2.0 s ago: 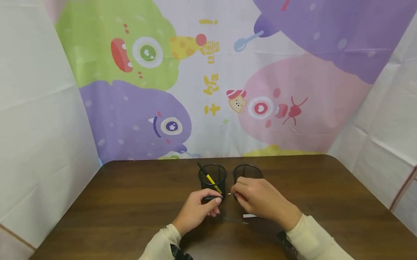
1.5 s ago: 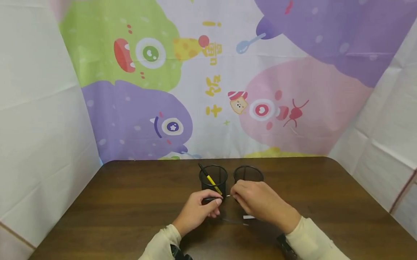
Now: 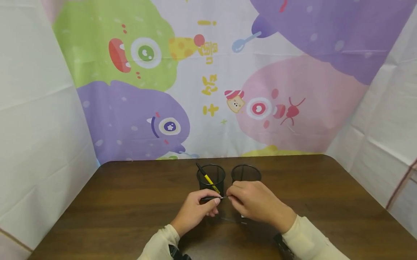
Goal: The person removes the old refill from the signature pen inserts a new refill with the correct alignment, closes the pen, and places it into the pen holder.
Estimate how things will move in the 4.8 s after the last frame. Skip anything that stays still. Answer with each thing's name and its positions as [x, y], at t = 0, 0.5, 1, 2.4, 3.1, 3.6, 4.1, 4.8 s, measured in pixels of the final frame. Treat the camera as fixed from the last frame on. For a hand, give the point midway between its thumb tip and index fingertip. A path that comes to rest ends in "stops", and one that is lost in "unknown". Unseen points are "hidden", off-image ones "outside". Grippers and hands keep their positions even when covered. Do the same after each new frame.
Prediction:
right hand: [226, 194] [225, 195] [224, 197] [225, 196] [224, 199] [220, 202] [223, 199] [226, 196]

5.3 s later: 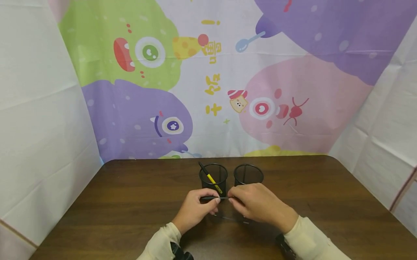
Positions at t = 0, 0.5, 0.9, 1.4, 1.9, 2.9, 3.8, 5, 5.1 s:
right hand: [227, 196] [225, 198] [223, 199] [226, 198] [230, 195] [227, 197] [228, 196] [243, 205] [244, 206]

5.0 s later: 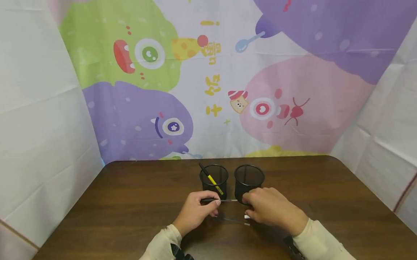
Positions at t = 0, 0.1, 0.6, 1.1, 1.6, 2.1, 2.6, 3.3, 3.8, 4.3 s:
white pen barrel: [248, 217] [248, 217] [248, 217] [249, 217] [249, 218] [249, 216] [245, 212] [243, 209] [242, 206] [241, 203]
right hand: [244, 206] [245, 207] [247, 211] [248, 212] [250, 213] [249, 213] [246, 210] [244, 207] [243, 205] [243, 202]

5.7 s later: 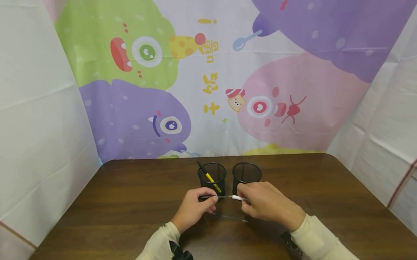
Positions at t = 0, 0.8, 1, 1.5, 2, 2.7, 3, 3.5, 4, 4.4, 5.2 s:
white pen barrel: [239, 198] [238, 197] [237, 197] [236, 197] [235, 197] [234, 198] [233, 199] [232, 199] [230, 200] stops
right hand: [240, 197] [238, 196] [237, 196] [235, 196] [233, 196] [232, 197] [230, 197] stops

